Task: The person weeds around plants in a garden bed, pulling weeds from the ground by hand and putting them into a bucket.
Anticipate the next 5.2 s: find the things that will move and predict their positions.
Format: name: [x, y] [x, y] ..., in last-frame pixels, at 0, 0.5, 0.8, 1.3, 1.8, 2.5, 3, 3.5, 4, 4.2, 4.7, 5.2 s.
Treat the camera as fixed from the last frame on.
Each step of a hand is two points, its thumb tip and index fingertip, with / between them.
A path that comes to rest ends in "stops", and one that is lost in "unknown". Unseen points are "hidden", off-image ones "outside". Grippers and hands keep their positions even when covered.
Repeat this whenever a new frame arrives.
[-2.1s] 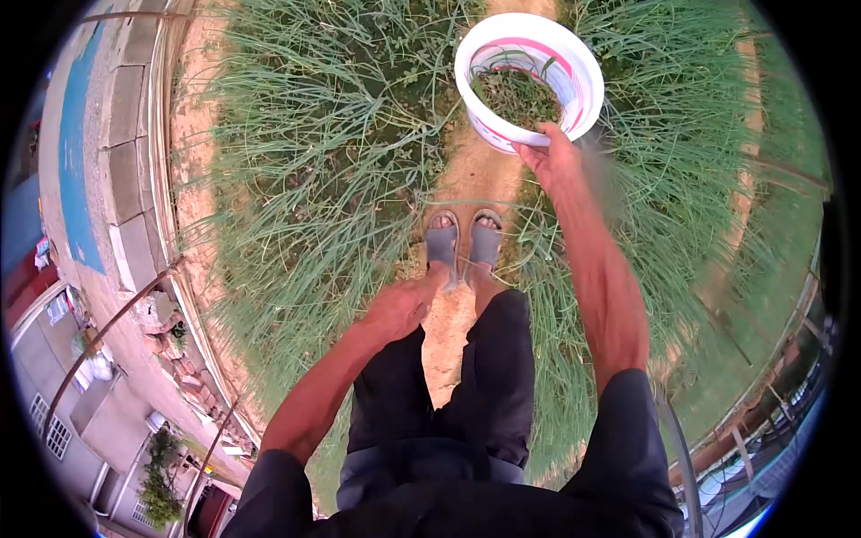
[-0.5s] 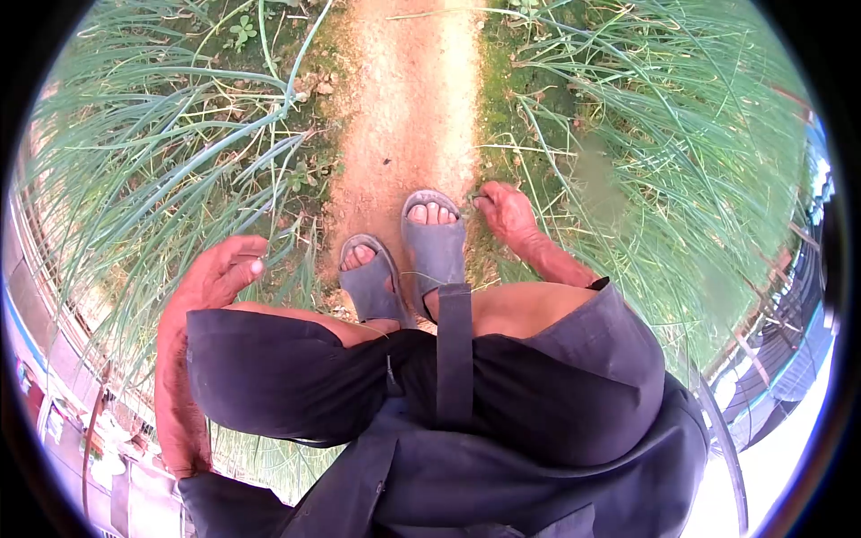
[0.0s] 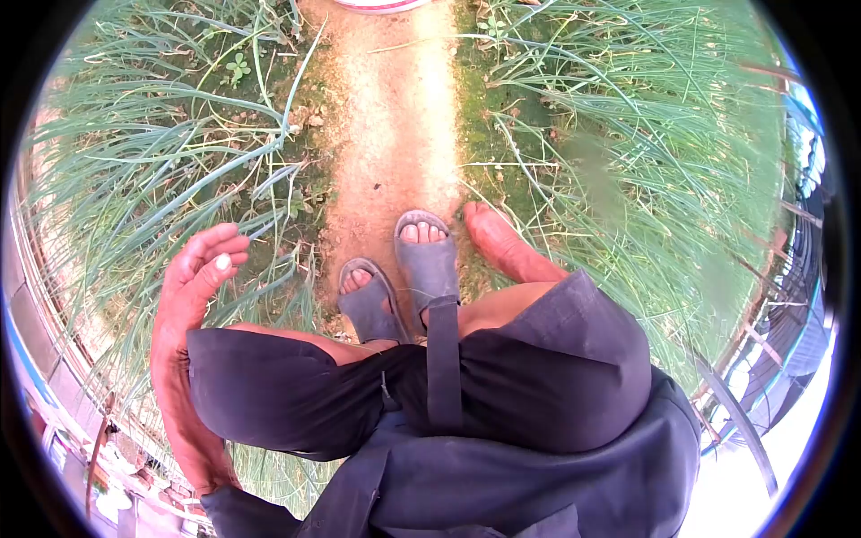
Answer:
left hand: [228, 258]/[234, 228] [223, 292]/[222, 243] [303, 325]/[285, 265] [311, 286]/[303, 246] [310, 273]/[305, 237] [299, 267]/[291, 236] [287, 267]/[281, 234] [283, 257]/[281, 226] [286, 247]/[279, 224] [287, 247]/[279, 224] [282, 246]/[279, 223] [274, 247]/[269, 223]
right hand: [473, 226]/[474, 217] [506, 154]/[504, 153] [495, 136]/[500, 148] [567, 164]/[570, 161] [556, 162]/[556, 156] [563, 135]/[564, 139] [538, 106]/[544, 105] [542, 99]/[538, 97] [542, 97]/[541, 95] [544, 97]/[540, 93] [540, 116]/[536, 118] [522, 77]/[530, 67]

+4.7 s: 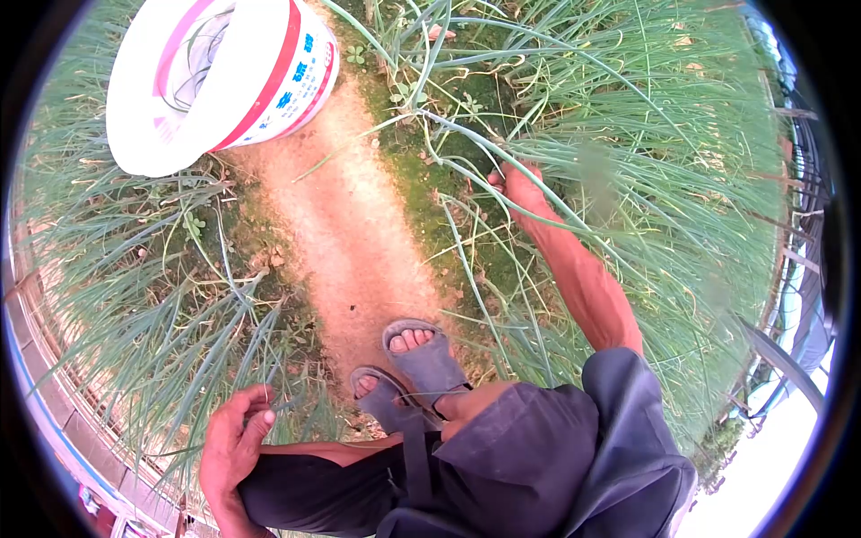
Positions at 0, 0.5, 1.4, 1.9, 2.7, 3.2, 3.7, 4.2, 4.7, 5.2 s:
left hand: [271, 416]/[265, 393] [267, 417]/[259, 392] [262, 412]/[256, 388] [259, 414]/[252, 391] [248, 420]/[241, 396] [249, 434]/[241, 406] [254, 476]/[237, 450] [249, 491]/[235, 479] [242, 495]/[229, 487] [234, 502]/[221, 496]
right hand: [500, 164]/[497, 167] [468, 125]/[473, 109] [431, 117]/[440, 103] [401, 108]/[405, 87] [358, 61]/[366, 46] outside [222, 348]/[232, 338] [293, 331]/[286, 329] [278, 328]/[270, 318] [284, 306]/[279, 293]

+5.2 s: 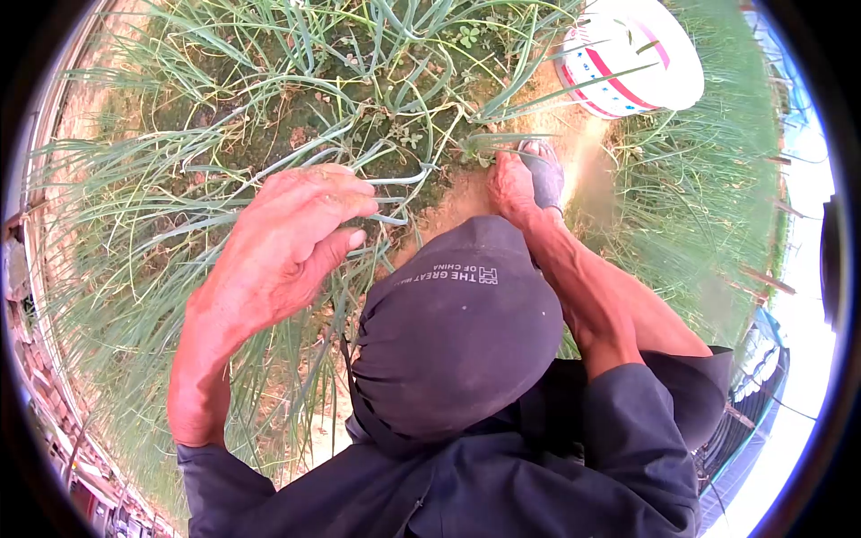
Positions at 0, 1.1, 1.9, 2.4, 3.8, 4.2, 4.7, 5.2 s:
left hand: [349, 240]/[366, 207] [388, 136]/[395, 110] [453, 190]/[427, 112] [447, 244]/[406, 185] [420, 268]/[399, 191] [422, 260]/[413, 171] [405, 270]/[394, 176] [397, 286]/[390, 183]
right hand: [490, 171]/[492, 159] [397, 131]/[395, 123] [426, 110]/[414, 93] [441, 119]/[428, 113] [387, 127]/[372, 114] [383, 123]/[379, 119] [381, 122]/[379, 121] [359, 136]/[347, 137]

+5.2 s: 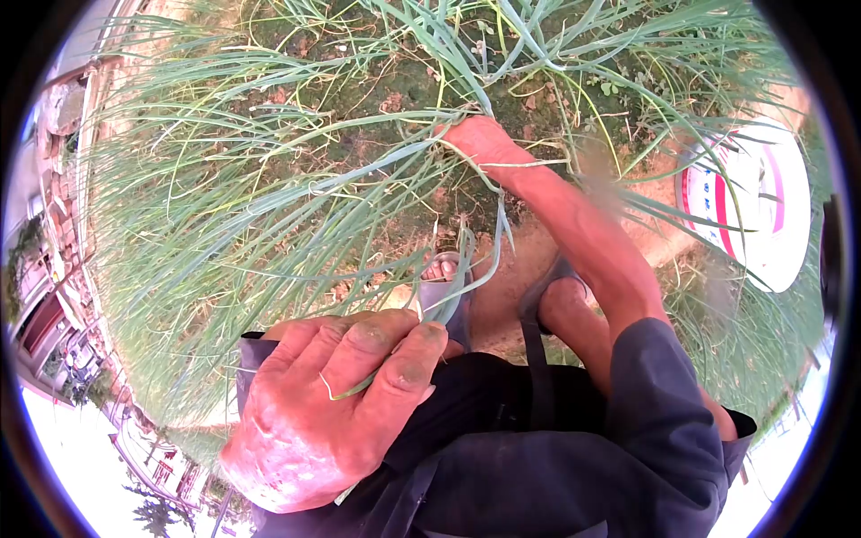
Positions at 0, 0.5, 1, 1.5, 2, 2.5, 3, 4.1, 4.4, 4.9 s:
small bunch of leafy weeds: hidden hidden hidden [467, 81] [47, 292] [47, 388] [52, 418] [50, 192] [49, 262] [73, 320]
left hand: [398, 391]/[431, 329] [379, 394]/[400, 331] [372, 384]/[397, 318] unknown
right hand: [457, 140]/[446, 134] [486, 150]/[478, 137] [496, 154]/[485, 147] [476, 115]/[469, 99] [256, 436]/[318, 391] [485, 149]/[484, 135] [481, 136]/[484, 131] [603, 149]/[607, 129] [591, 124]/[594, 117] [594, 79]/[608, 70]

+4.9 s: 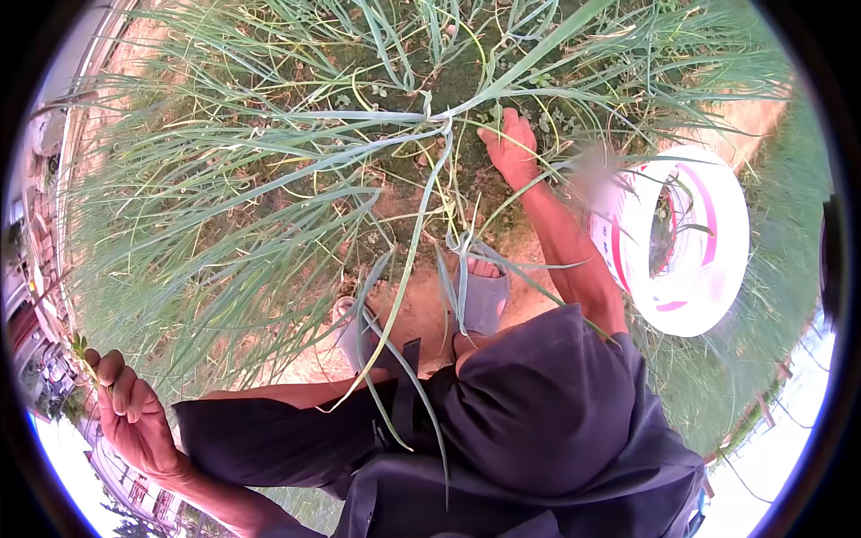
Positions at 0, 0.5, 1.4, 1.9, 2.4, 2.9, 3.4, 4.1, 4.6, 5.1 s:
small bunch of leafy weeds: [83, 355] [81, 384] [104, 424] [107, 424] [104, 415] [107, 412] [109, 399] [103, 388] [103, 382] [110, 370]
left hand: [101, 387]/[95, 348] [106, 405]/[92, 373] [112, 418]/[105, 409] [117, 422]/[105, 408] [122, 423]/[109, 404] [117, 416]/[106, 396] [112, 404]/[100, 375] [108, 389]/[98, 358] [106, 384]/[97, 362] [108, 382]/[101, 338]
right hand: [485, 131]/[501, 119] [456, 164]/[455, 156] [377, 202]/[371, 192] [381, 208]/[382, 199] [442, 133]/[435, 125] [390, 117]/[396, 126] [372, 112]/[391, 96] [369, 87]/[381, 96] [326, 114]/[332, 110] [343, 113]/[351, 114]

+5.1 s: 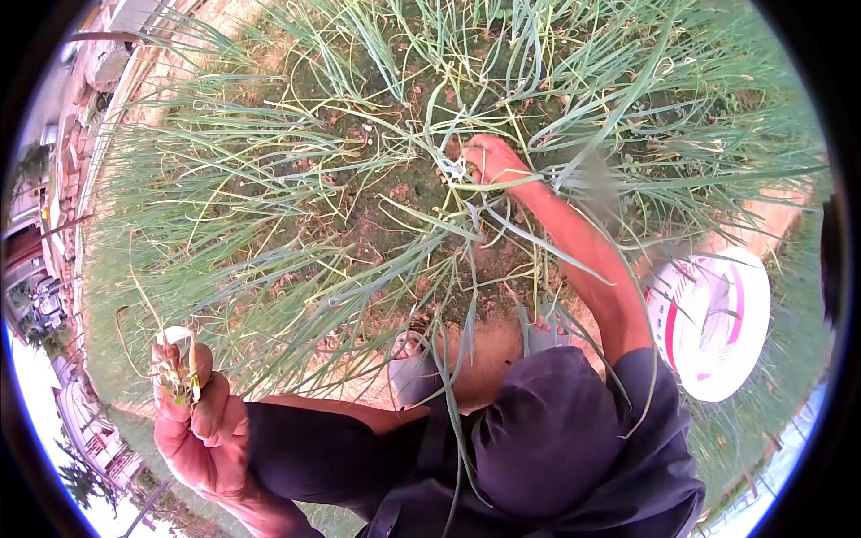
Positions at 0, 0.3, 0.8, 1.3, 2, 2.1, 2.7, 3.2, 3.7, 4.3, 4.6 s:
white plastic bucket with red stripes: [709, 323] [709, 323] [709, 323] [715, 334] [775, 283] [777, 271] stops
small bunch of leafy weeds: [179, 379] [231, 313] [238, 341] [275, 338] [321, 221] [272, 215] [179, 320] [239, 418] [278, 333] [291, 348] [294, 352]
weed clump with a yellow onion leaf: [464, 168] [413, 120] [214, 415] [288, 334] [345, 218] [298, 205] [217, 324] [288, 402] [318, 319] [329, 332] [330, 339]
left hand: [175, 396]/[170, 332] [182, 337]/[220, 271] [234, 275]/[243, 331] [279, 284]/[292, 327] [336, 163]/[322, 189] [282, 164]/[274, 187] [191, 308]/[206, 237] [230, 322]/[246, 375] [274, 249]/[296, 286] [299, 281]/[297, 313] [296, 280]/[299, 315]
right hand: [464, 154]/[469, 157] [417, 114]/[411, 90] outside/[274, 533] [711, 405]/[694, 396] [785, 330]/[777, 326] [789, 316]/[780, 312] [700, 245]/[707, 231] [695, 228]/[697, 221] [714, 225]/[713, 225] [698, 231]/[705, 218] [694, 219]/[694, 223]

